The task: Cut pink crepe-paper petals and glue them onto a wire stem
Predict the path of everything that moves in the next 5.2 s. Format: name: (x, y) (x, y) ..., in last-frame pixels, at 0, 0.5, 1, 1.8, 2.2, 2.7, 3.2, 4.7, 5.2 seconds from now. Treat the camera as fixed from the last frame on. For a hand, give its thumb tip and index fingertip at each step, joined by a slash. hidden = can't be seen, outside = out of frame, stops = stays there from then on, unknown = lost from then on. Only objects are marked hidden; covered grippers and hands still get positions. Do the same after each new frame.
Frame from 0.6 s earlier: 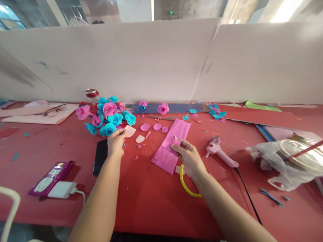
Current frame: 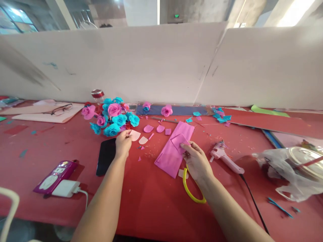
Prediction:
pale pink petal template: (143, 141) (143, 141) (144, 140) (171, 149) (166, 146) (158, 146) (168, 154) (169, 152) (170, 149)
small folded pink crepe-paper piece: (179, 143) (177, 144) (176, 144) (174, 147) (173, 149) (171, 149) (172, 148) (170, 147) (171, 153)
left hand: (132, 136)/(132, 130) (142, 139)/(142, 139) (144, 139)/(144, 139) (171, 144)/(171, 144) (167, 142)/(164, 140) (156, 140)/(156, 139) (168, 149)/(166, 148) (171, 147)/(168, 141) (173, 153)/(169, 145)
right hand: (182, 144)/(185, 144) (177, 147)/(182, 146) (177, 147)/(179, 147) (175, 152)/(172, 154) (175, 151)/(174, 150) (174, 152)/(172, 150) (173, 154)/(169, 154) (173, 151)/(169, 155) (173, 150)/(168, 150)

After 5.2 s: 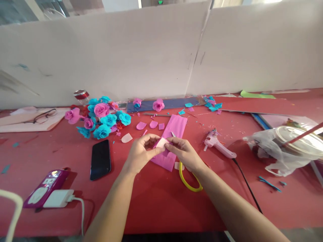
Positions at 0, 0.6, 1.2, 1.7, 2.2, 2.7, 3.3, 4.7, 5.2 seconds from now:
yellow and red handled scissors: (185, 171) (185, 171) (185, 171) (191, 162) (176, 178) (177, 182) (180, 180) (191, 181) (189, 180)
pale pink petal template: (162, 144) (162, 143) (156, 142) (145, 134) (143, 130) (156, 138) (159, 140) (165, 147) (166, 149)
small folded pink crepe-paper piece: (164, 149) (164, 147) (162, 144) (150, 132) (150, 125) (161, 132) (164, 136) (172, 145) (172, 147)
left hand: (165, 148)/(161, 140) (163, 147)/(161, 139) (158, 142)/(157, 141) (146, 135)/(144, 134) (144, 130)/(140, 131) (158, 138)/(155, 138) (161, 139)/(157, 140) (166, 145)/(164, 145) (167, 147)/(165, 145)
right hand: (165, 145)/(161, 146) (164, 144)/(162, 146) (176, 149)/(172, 145) (196, 171)/(195, 153) (169, 187)/(166, 164) (172, 180)/(164, 167) (175, 178)/(170, 172) (191, 186)/(180, 175) (182, 177)/(181, 182)

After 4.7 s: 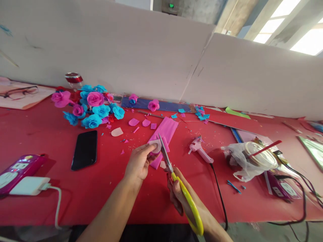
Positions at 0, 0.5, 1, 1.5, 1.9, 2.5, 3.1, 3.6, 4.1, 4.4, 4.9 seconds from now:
yellow and red handled scissors: (175, 178) (172, 177) (174, 168) (177, 158) (175, 159) (178, 157) (166, 175) (161, 179) (156, 184) (156, 184) (161, 186)
pale pink petal template: (155, 146) (156, 147) (155, 147) (152, 159) (155, 169) (158, 159) (141, 145) (139, 145) (141, 147) stops
small folded pink crepe-paper piece: (162, 145) (161, 147) (158, 146) (156, 162) (156, 173) (158, 165) (146, 143) (143, 143) (145, 145) stops
left hand: (157, 144)/(155, 144) (157, 146)/(156, 144) (156, 147)/(154, 144) (155, 158)/(155, 155) (160, 169)/(159, 170) (160, 159)/(158, 156) (142, 144)/(140, 142) (141, 143)/(138, 144) (141, 145)/(138, 144) stops
right hand: (173, 182)/(165, 173) (167, 174)/(164, 180) unknown

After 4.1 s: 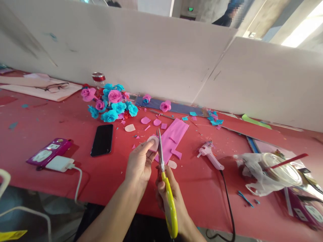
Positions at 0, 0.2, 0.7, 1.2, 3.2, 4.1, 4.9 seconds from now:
yellow and red handled scissors: (165, 178) (165, 179) (169, 182) (177, 183) hidden (180, 146) (184, 141)
pale pink petal template: (153, 143) (153, 143) (152, 144) (152, 146) (149, 153) (150, 152) hidden
small folded pink crepe-paper piece: (156, 142) (156, 142) (156, 144) (155, 148) (151, 156) (152, 149) (167, 138)
left hand: (153, 141)/(151, 139) (153, 141)/(151, 139) (153, 141)/(150, 140) (154, 142)/(153, 140) (153, 152)/(153, 150) (154, 152)/(158, 141) (167, 138)/(164, 137)
right hand: (159, 178)/(156, 169) (160, 178)/(156, 170) (166, 186)/(160, 176) (174, 187)/(166, 174) unknown

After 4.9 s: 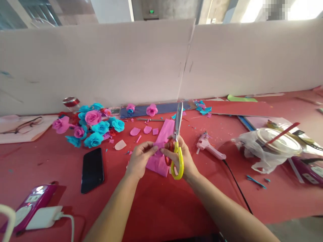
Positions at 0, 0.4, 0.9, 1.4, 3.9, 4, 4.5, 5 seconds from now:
yellow and red handled scissors: (176, 145) (175, 146) (175, 147) (175, 147) (162, 167) (164, 163) (178, 148) (177, 146)
small folded pink crepe-paper piece: (158, 147) (157, 152) (156, 153) (155, 154) (128, 142) (127, 142) (159, 155) (161, 153)
left hand: (158, 147)/(156, 146) (157, 150)/(157, 149) (157, 152)/(157, 149) (157, 152)/(158, 150) (128, 141)/(124, 141) (128, 140)/(124, 141) (159, 151)/(156, 152) (157, 152)/(159, 150)
right hand: (162, 149)/(169, 139) (161, 152)/(165, 142) (161, 154)/(165, 143) (161, 153)/(165, 144) (155, 164)/(152, 172) (157, 160)/(154, 170) (161, 151)/(167, 142) (162, 151)/(166, 140)

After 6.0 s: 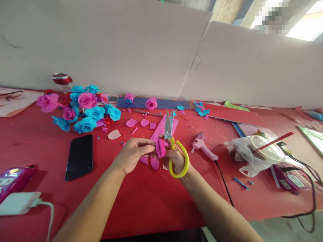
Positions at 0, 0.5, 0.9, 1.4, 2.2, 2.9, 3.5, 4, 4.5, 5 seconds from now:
yellow and red handled scissors: (171, 144) (179, 143) (183, 142) (188, 138) (201, 132) (177, 138) (177, 141) (175, 142) (175, 143) (179, 141)
small folded pink crepe-paper piece: (160, 148) (159, 144) (143, 122) stops
pink crepe-paper offcut strip: hidden hidden hidden hidden (172, 154) (160, 144) (157, 143) (157, 145) (158, 143) (157, 141)
left hand: (156, 147)/(160, 147) (159, 145)/(157, 142) (142, 122)/(141, 122) (143, 122)/(143, 121) (166, 154)/(169, 150) (156, 141)/(156, 143) (155, 142)/(153, 134) (155, 141)/(154, 132) (158, 141)/(153, 136) (155, 143)/(150, 143)
right hand: (158, 150)/(160, 137) (162, 142)/(169, 135) (170, 138)/(174, 134) (175, 135)/(179, 132) (187, 133)/(192, 126) (164, 143)/(167, 133) (162, 145)/(167, 134) (162, 144)/(165, 135) (161, 147)/(167, 135) (164, 140)/(171, 134)

